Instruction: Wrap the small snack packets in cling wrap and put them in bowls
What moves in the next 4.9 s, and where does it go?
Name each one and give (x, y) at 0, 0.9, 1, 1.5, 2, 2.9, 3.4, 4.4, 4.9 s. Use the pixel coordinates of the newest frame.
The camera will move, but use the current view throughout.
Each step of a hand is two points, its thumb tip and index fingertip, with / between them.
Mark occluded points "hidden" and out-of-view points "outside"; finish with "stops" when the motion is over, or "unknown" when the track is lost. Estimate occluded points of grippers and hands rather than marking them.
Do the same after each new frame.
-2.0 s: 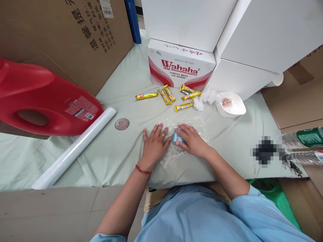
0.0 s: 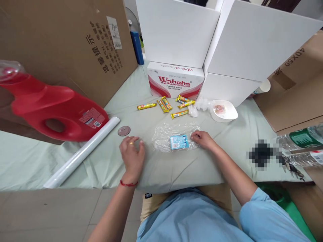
pink snack packet: hidden hidden hidden hidden hidden (182, 143) (182, 143) (175, 143) (176, 143)
clear cling wrap sheet: (176, 138) (178, 137) (178, 138) (177, 137) (181, 138) (182, 140) (181, 139) (178, 144) (182, 144)
blue snack packet: (179, 142) (182, 141) (182, 141) (182, 141) (182, 141) (200, 119) stops
left hand: (141, 141)/(140, 139) (180, 147)/(182, 140) (180, 147)/(183, 140) (180, 148)/(182, 141) (179, 147)/(182, 141) (179, 146)/(181, 138) (179, 149)/(184, 142) (158, 140)/(150, 136) (169, 143)/(169, 144)
right hand: (191, 137)/(192, 138) (195, 128)/(194, 129) (189, 128)/(188, 130) (177, 124)/(175, 124) (184, 133)/(184, 135) (206, 115)/(206, 115) (179, 132)/(179, 131) (174, 154)/(166, 149) (176, 156)/(170, 146)

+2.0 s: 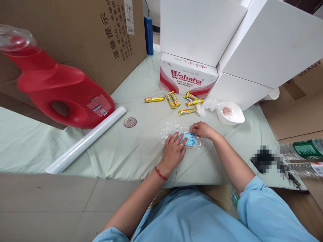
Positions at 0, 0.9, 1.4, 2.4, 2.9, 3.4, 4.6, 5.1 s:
pink snack packet: hidden (187, 141) (188, 141) (181, 141) (184, 141) (187, 143) (177, 138) (182, 150)
clear cling wrap sheet: (187, 136) (188, 138) (187, 137) (185, 142) (190, 142) (187, 143) (177, 137) (182, 149)
blue snack packet: (188, 139) (207, 120) stops
left hand: (185, 146)/(188, 139) (185, 145)/(188, 136) (185, 147)/(190, 141) (165, 136)/(157, 131) (177, 141)/(176, 142) (185, 154)/(189, 143) (167, 162)/(172, 159) (182, 150)/(178, 147)
right hand: (190, 132)/(190, 133) (213, 116)/(213, 117) (185, 130)/(185, 129) (179, 151)/(171, 146) (181, 153)/(176, 143) (199, 145)/(200, 141) (176, 144)/(173, 142) (191, 148)/(186, 145)

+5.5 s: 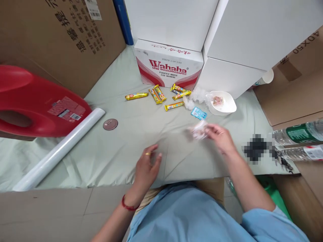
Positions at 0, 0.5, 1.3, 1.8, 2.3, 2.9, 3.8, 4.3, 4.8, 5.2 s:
pink snack packet: (199, 131) hidden hidden (220, 109) stops
clear cling wrap sheet: (199, 130) hidden hidden (220, 108) stops
clear cling wrap sheet: (198, 95) (198, 95) (199, 96) (191, 114) (186, 138) (183, 131) (192, 137) (182, 134) (191, 138) (184, 139)
left hand: (160, 154)/(158, 147) (151, 160)/(155, 157) (151, 161)/(155, 157) (149, 159)/(153, 156) (184, 140)/(185, 140) (169, 127)/(168, 129) (177, 135)/(178, 136) (172, 128)/(171, 130) (179, 140)/(177, 133) (178, 135)/(175, 136)

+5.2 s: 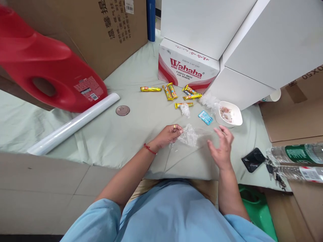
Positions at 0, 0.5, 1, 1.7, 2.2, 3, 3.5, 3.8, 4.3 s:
clear cling wrap sheet: (189, 137) (192, 139) (188, 142) (191, 133) (190, 129) (186, 136) (188, 138) (185, 137) (185, 139)
left hand: (186, 132)/(181, 133) (183, 126)/(183, 132) (186, 134)/(182, 138) (174, 116)/(172, 123) (178, 132)/(170, 122) (174, 137)/(177, 130) (173, 138)/(174, 127) (174, 139)/(174, 128) (171, 137)/(172, 127)
right hand: (208, 139)/(212, 131) (210, 135)/(210, 137) (200, 137)/(202, 141) (215, 130)/(213, 134) (212, 124)/(210, 126) (206, 125)/(203, 127) (214, 149)/(212, 146) (200, 127)/(197, 125) (198, 129)/(196, 122)

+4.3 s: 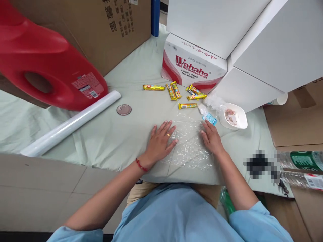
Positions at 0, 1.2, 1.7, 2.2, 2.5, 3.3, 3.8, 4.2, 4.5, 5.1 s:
blue snack packet: (209, 119) (209, 119) (209, 120) (208, 121) (210, 123) (208, 122) (219, 132) (200, 120) (180, 133) (181, 132)
clear cling wrap sheet: (188, 141) (189, 137) (186, 135) (185, 135) (186, 135) (186, 133) (187, 134) (183, 135) (181, 135) (185, 136)
left hand: (174, 139)/(175, 128) (169, 117)/(169, 117) (167, 114)/(167, 117) (168, 114)/(166, 116) (166, 116)/(164, 111) (174, 122)/(173, 115) (175, 124)/(173, 115) unknown
right hand: (202, 131)/(200, 124) (215, 127)/(214, 130) unknown

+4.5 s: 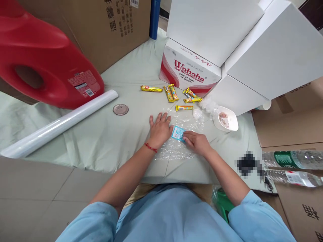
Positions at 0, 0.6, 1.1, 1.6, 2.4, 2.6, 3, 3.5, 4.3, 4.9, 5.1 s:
blue snack packet: (178, 134) (179, 133) (179, 133) (179, 133) (179, 133) (179, 133) (184, 138) (185, 137) (184, 140) (180, 136) (180, 135)
clear cling wrap sheet: (178, 136) (182, 137) (182, 136) (181, 137) (180, 137) (180, 136) (176, 144) (177, 143) (179, 145) stops
yellow and dark snack bar: (188, 95) (188, 95) (188, 95) (185, 106) (178, 129) (178, 131) (180, 137) (181, 135) (182, 139) (176, 133) (176, 133)
left hand: (172, 125)/(171, 117) (173, 125)/(173, 118) (173, 125)/(172, 118) (173, 124)/(173, 118) (171, 125)/(171, 118) (171, 125)/(171, 118) (168, 134)/(167, 124) stops
right hand: (184, 137)/(181, 137) (201, 107)/(200, 109) (194, 99)/(197, 103) unknown

